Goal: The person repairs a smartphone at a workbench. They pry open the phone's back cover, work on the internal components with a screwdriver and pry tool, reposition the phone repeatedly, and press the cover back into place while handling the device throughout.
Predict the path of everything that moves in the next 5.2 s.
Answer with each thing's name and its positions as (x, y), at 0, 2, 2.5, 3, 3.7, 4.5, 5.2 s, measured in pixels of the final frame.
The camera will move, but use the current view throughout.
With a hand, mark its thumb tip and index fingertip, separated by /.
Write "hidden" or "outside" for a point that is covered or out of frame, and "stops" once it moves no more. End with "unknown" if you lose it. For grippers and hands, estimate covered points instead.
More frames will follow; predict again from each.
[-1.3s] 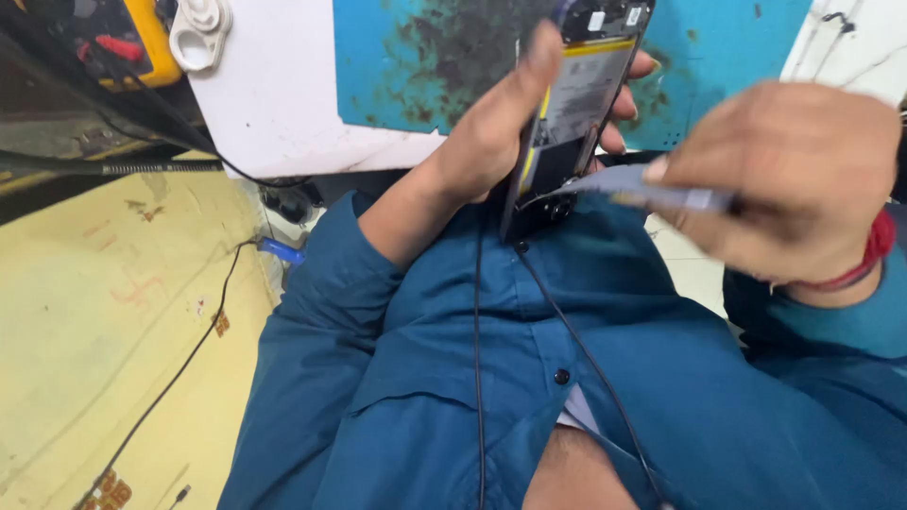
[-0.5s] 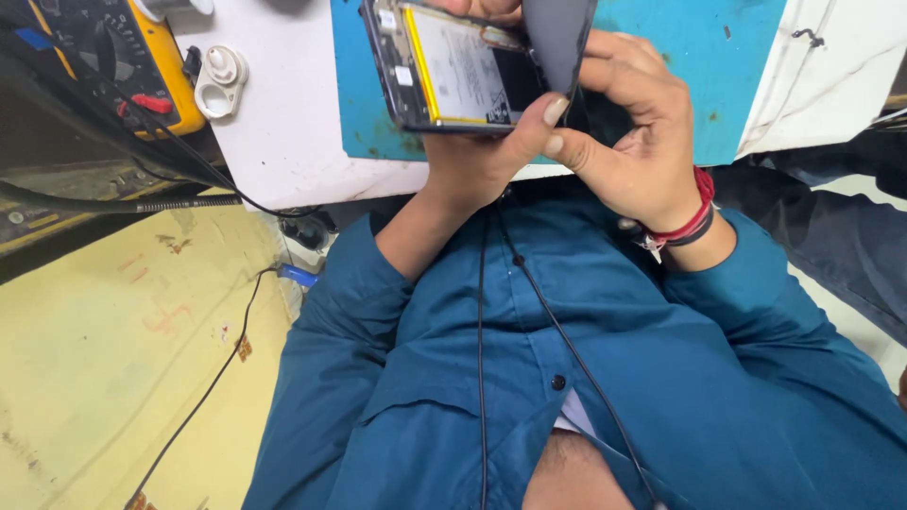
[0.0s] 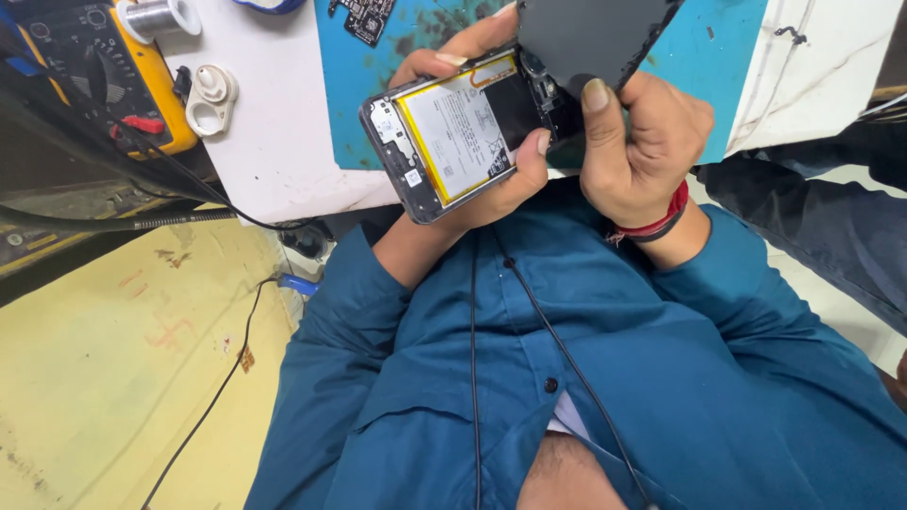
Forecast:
opened smartphone: (468, 135) (502, 124) (472, 118) (487, 123) (502, 151) (505, 146) (499, 119)
dark phone back cover: (588, 40) (650, 36) hidden hidden hidden hidden (770, 7)
left hand: (544, 142)/(464, 69) (575, 157)/(469, 87) (541, 185)/(442, 71) (556, 200)/(458, 87) (580, 207)/(511, 100) (569, 199)/(501, 90) (543, 169)/(488, 54)
right hand: (594, 83)/(592, 85) outside outside unknown

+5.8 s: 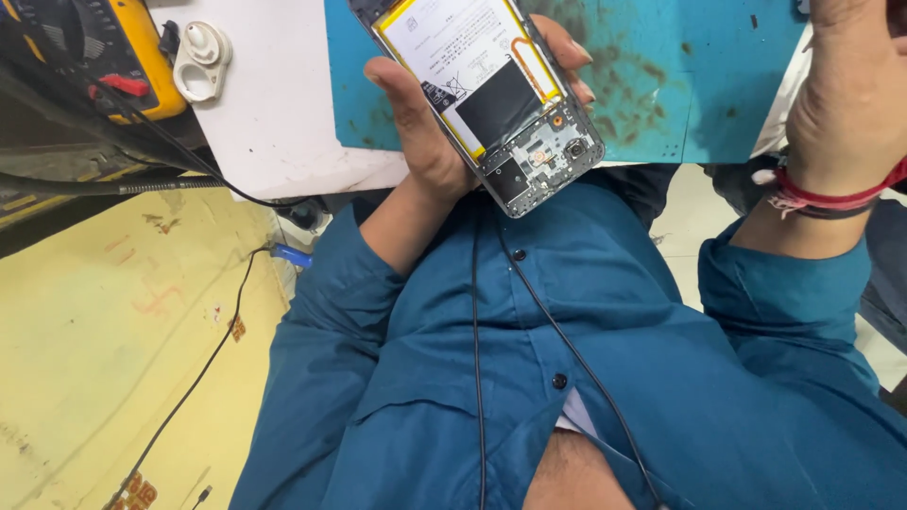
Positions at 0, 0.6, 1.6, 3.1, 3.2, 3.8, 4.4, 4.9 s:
opened smartphone: (479, 82) (481, 85) (459, 50) (596, 18) (585, 17) (555, 28) (515, 19) (515, 13)
left hand: (363, 85)/(535, 39) (366, 92)/(544, 51) (348, 28)/(514, 11) (524, 106)/outside (523, 105)/outside (525, 104)/outside (515, 89)/outside (510, 82)/outside
right hand: (834, 16)/outside (629, 110)/(646, 100) (808, 90)/(800, 111) unknown

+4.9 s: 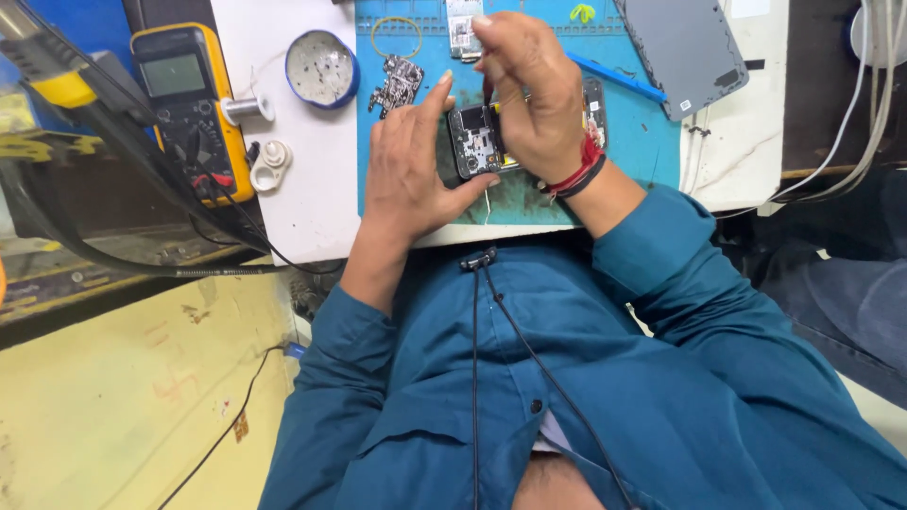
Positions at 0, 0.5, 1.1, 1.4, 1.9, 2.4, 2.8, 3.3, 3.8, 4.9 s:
opened smartphone: (489, 135) (502, 135) (509, 133) (503, 134) (496, 134) (523, 117) (486, 138) (568, 125) (572, 123) (565, 123)
red screwdriver: (488, 78) (496, 65) (502, 63) (505, 64) (490, 77) (474, 90) (461, 99) (447, 114) hidden hidden
left hand: (492, 183)/(444, 74) (499, 187)/(446, 71) (501, 188)/(446, 70) (506, 188)/(450, 71) (481, 150)/(453, 113) (504, 185)/(455, 104) (494, 185)/(456, 106) (480, 179)/(445, 105) (446, 115)/(443, 69) (433, 122)/(421, 88)
right hand: (490, 59)/(479, 22) (506, 59)/(493, 27) (507, 56)/(497, 19) (503, 57)/(512, 13) (499, 70)/(513, 36) (477, 84)/(478, 53) (468, 93)/(453, 71) (441, 90)/(419, 67) (439, 122)/(423, 83) (431, 138)/(404, 99)

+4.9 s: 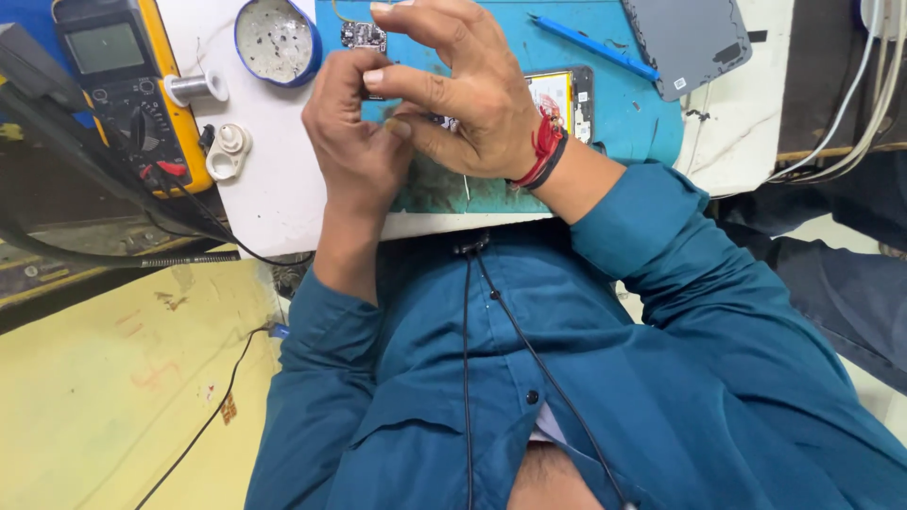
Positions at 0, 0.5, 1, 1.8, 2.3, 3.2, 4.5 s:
opened smartphone: (550, 103) (553, 105) (549, 103) (485, 117) (487, 109) (552, 107) (550, 104)
red screwdriver: hidden hidden (419, 55) (465, 45) (435, 81) hidden (422, 70)
left hand: (409, 100)/(394, 61) (423, 94)/(401, 52) (477, 176)/(385, 37) (421, 100)/(419, 90) (431, 106)/(428, 96) (402, 70)/(392, 13) (472, 176)/(394, 32)
right hand: (407, 118)/(375, 76) (403, 110)/(385, 77) (425, 56)/(398, 27) (484, 29)/(479, 2) (436, 75)/(430, 50) (432, 74)/(412, 55) (427, 69)/(401, 46)

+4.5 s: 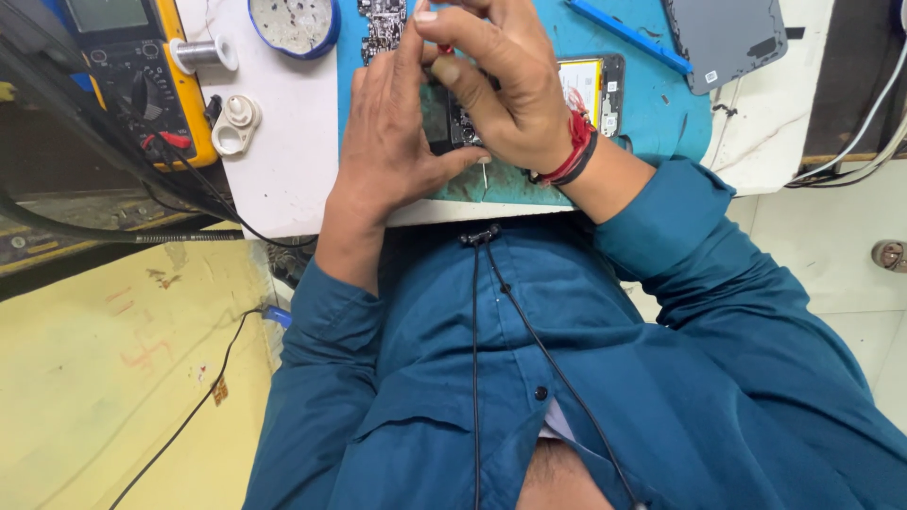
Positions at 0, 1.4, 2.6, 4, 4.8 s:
opened smartphone: (575, 93) (515, 106) (518, 90) (544, 78) (539, 80)
red screwdriver: (445, 50) (523, 52) (514, 41) (513, 34) (489, 26)
left hand: (483, 165)/(415, 8) (493, 167)/(455, 25) (505, 151)/(457, 23) (506, 152)/(459, 26) (506, 153)/(463, 28)
right hand: (449, 49)/(425, 22) (514, 61)/(530, 27) (514, 28)/outside (512, 34)/outside (501, 37)/outside

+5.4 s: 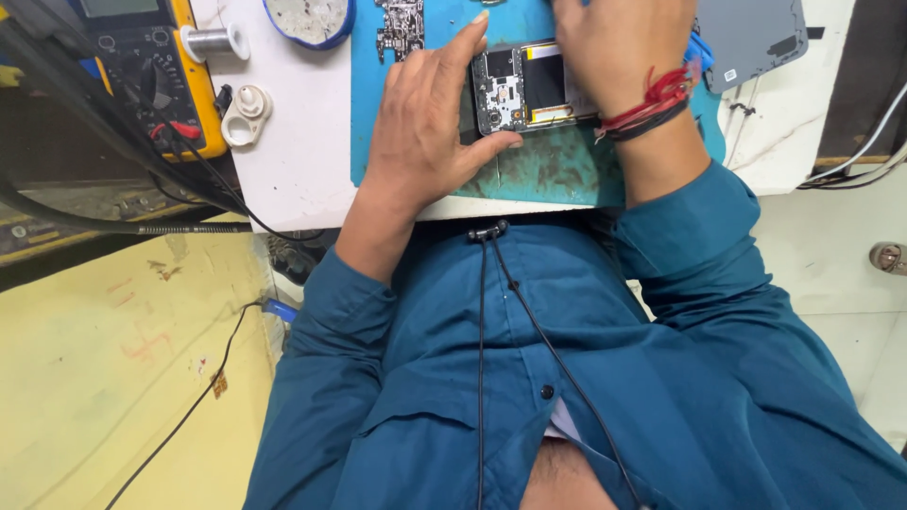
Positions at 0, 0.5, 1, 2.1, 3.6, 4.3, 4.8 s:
opened smartphone: (553, 82) (558, 81) (541, 87) (564, 71) (531, 81) (535, 81) (551, 78)
red screwdriver: (549, 33) (584, 43) (569, 55) (535, 96) stops
left hand: (517, 147)/(476, 18) (519, 148)/(482, 17) (518, 149)/(481, 18) (456, 83)/(419, 8) (510, 141)/(480, 20) stops

